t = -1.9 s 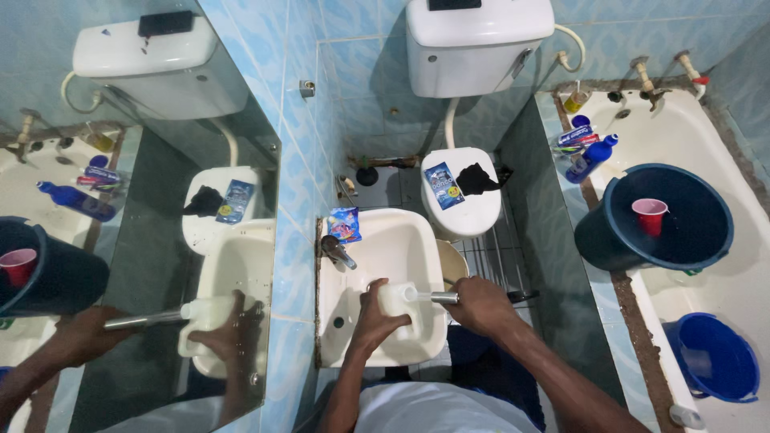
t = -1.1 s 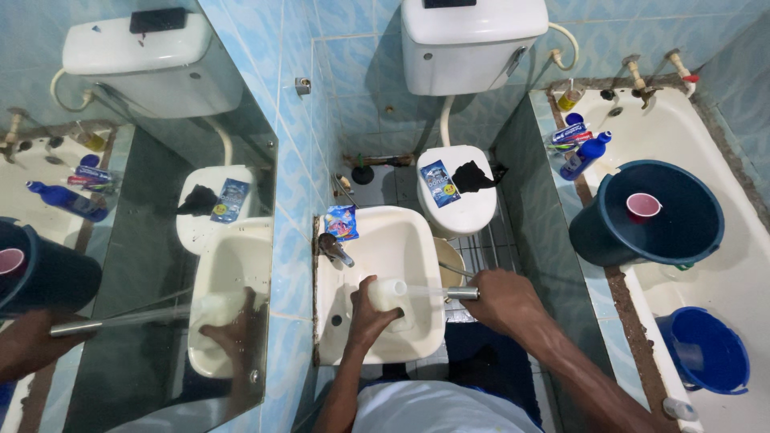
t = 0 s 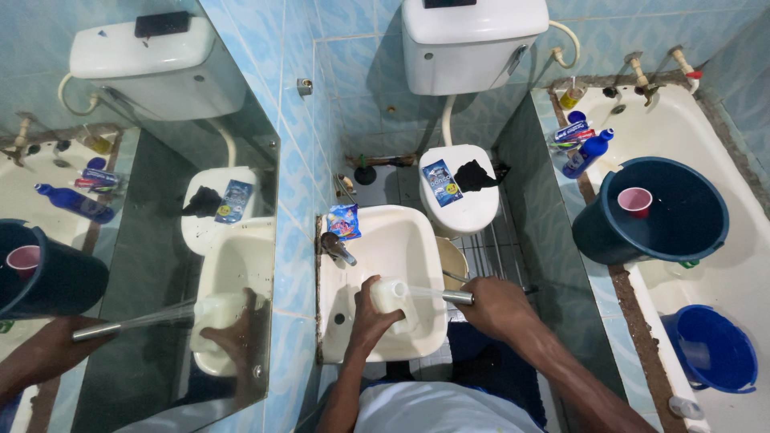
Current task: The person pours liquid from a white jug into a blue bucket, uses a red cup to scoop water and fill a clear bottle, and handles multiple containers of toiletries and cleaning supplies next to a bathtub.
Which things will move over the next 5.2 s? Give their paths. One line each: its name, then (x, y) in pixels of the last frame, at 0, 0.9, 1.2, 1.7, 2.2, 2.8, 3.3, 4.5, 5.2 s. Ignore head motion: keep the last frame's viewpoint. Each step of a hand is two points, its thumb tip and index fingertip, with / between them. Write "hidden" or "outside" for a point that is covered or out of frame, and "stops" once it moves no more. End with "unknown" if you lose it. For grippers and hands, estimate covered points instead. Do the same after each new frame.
left hand: (404, 315)/(376, 275) (405, 317)/(379, 276) (405, 316)/(378, 277) (404, 316)/(375, 277) (403, 317)/(373, 278) (404, 316)/(375, 278) (403, 313)/(374, 275) (386, 315)/(397, 277) (387, 316)/(399, 279)

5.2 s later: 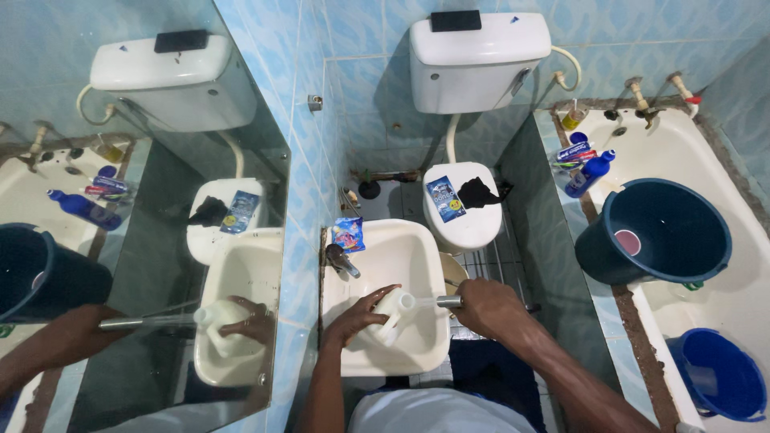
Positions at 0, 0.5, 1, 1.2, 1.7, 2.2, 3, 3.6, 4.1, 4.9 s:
white plastic jug: (389, 316) (391, 316) (391, 309) (382, 306) (372, 314) (383, 316) (532, 358) outside outside outside
metal-handled bottle brush: (443, 301) (443, 298) (441, 296) (432, 294) (432, 285) (438, 282) (453, 317) hidden hidden hidden
red jug cap: hidden hidden hidden hidden hidden hidden (605, 364) outside outside outside
left hand: (386, 324)/(398, 286) (389, 328)/(398, 287) (398, 323)/(382, 279) (389, 319)/(376, 282) (373, 319)/(354, 292) (383, 323)/(365, 296) (531, 369)/(526, 321) outside/(710, 412) outside outside
right hand: (454, 309)/(468, 307) (451, 304)/(468, 304) (450, 306)/(462, 305) (433, 304)/(446, 299) (408, 295)/(412, 295) (424, 300)/(420, 290) (603, 378)/(604, 344) outside outside outside

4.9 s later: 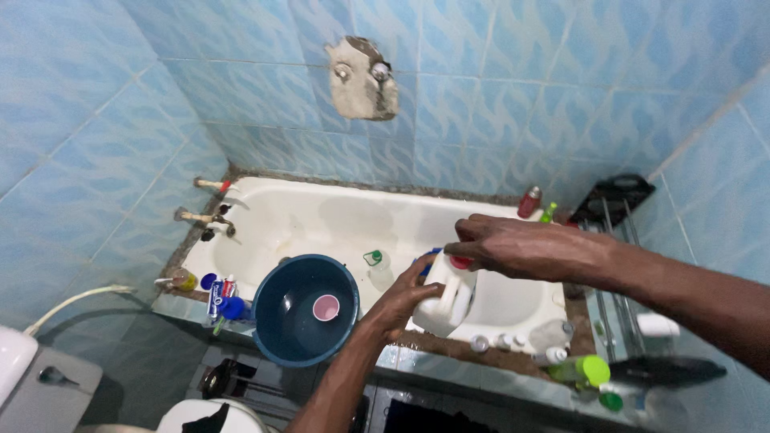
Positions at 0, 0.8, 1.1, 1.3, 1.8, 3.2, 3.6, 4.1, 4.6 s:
white plastic jug: (444, 295) (465, 282) (469, 290) (468, 306) (458, 291) (457, 308) (458, 311) (452, 300) (484, 302)
red jug cap: (461, 260) hidden hidden hidden (473, 256) (471, 281) (471, 280) (454, 272) (500, 255)
left hand: (445, 293)/(442, 259) (460, 270)/(456, 239) (464, 282)/(461, 248) (462, 289)/(471, 258) (471, 297)/(437, 256) (477, 315)/(431, 276) (477, 318)/(430, 278) (466, 298)/(421, 279) (451, 302)/(428, 282)
right hand: (478, 266)/(455, 253) (473, 254)/(482, 238) (480, 265)/(489, 242) (487, 277)/(488, 260) (464, 268)/(492, 253) (472, 279)/(489, 294) (467, 290)/(496, 298) (452, 300)/(460, 261) (515, 269)/(505, 254)

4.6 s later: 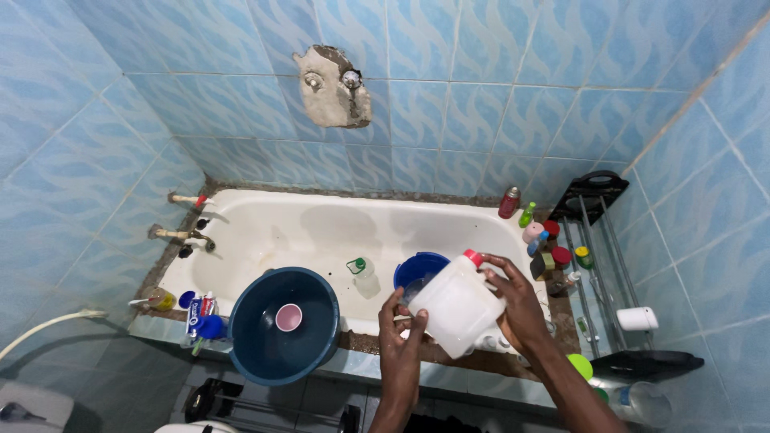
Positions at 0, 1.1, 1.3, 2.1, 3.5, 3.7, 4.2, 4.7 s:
white plastic jug: (458, 307) (467, 266) (459, 281) (458, 266) (440, 324) (443, 324) (444, 333) (394, 353)
red jug cap: (472, 259) (483, 228) (465, 235) (478, 230) (450, 287) (455, 290) (458, 297) hidden
left hand: (424, 310)/(402, 290) (367, 309)/(369, 294) (371, 307)/(374, 293) (389, 310)/(382, 295) (397, 306)/(423, 302) (401, 304)/(430, 297) (405, 310)/(431, 305) (369, 318)/(398, 322)
right hand: (487, 272)/(477, 256) (502, 251)/(489, 230) (487, 255)/(474, 235) (493, 249)/(486, 231) (450, 302)/(444, 281) (470, 305)/(444, 291) (468, 316)/(451, 296) (412, 324)/(393, 329)

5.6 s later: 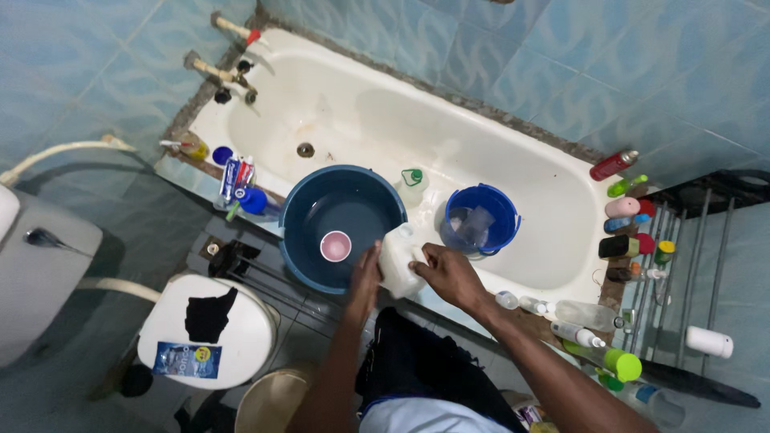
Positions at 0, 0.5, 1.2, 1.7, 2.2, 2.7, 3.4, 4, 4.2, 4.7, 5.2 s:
white plastic jug: (402, 260) (397, 243) (396, 244) (398, 247) stops
red plastic cup: (336, 247) (336, 245) (350, 256) (347, 243) (351, 238) (366, 236) (374, 232) (367, 225) (367, 223) (367, 222) (359, 231)
left hand: (377, 244)/(388, 246) (358, 267)/(352, 266) (339, 234)/(342, 235) (336, 246)/(341, 242) (358, 258)/(338, 224) (363, 260)/(376, 206) (372, 256)/(384, 199) (375, 250)/(392, 197) (376, 249)/(395, 195) (373, 243)/(405, 199) (369, 247)/(352, 207)
right hand: (411, 265)/(433, 273) (396, 262)/(411, 261) (394, 261)/(410, 264) (397, 263)/(410, 263) (396, 265)/(409, 263) (396, 265)/(408, 260) (397, 267)/(409, 262) (398, 265)/(410, 260) (398, 265)/(410, 261) (397, 264)/(409, 259) (403, 266)/(416, 261)

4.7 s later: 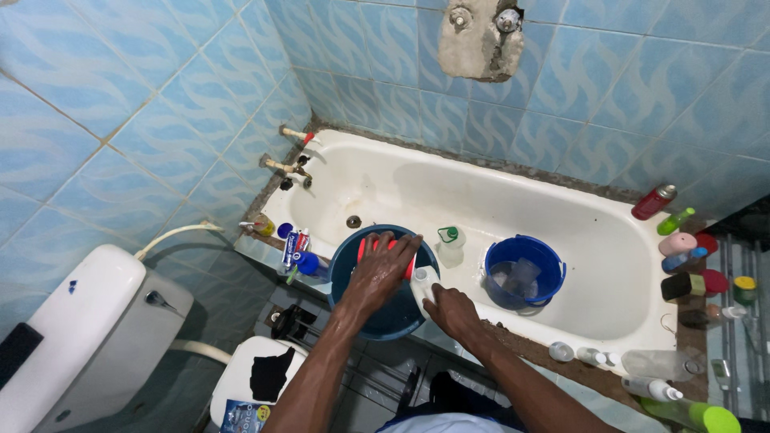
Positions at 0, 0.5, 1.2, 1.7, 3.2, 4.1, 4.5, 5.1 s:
red plastic cup: (389, 256) (389, 273) (373, 307) (385, 297) (396, 260) (393, 249) stops
left hand: (397, 277)/(419, 236) (399, 289)/(382, 253) (390, 310)/(385, 286) (395, 305)/(382, 290) (398, 285)/(394, 240) (395, 276)/(393, 228) stops

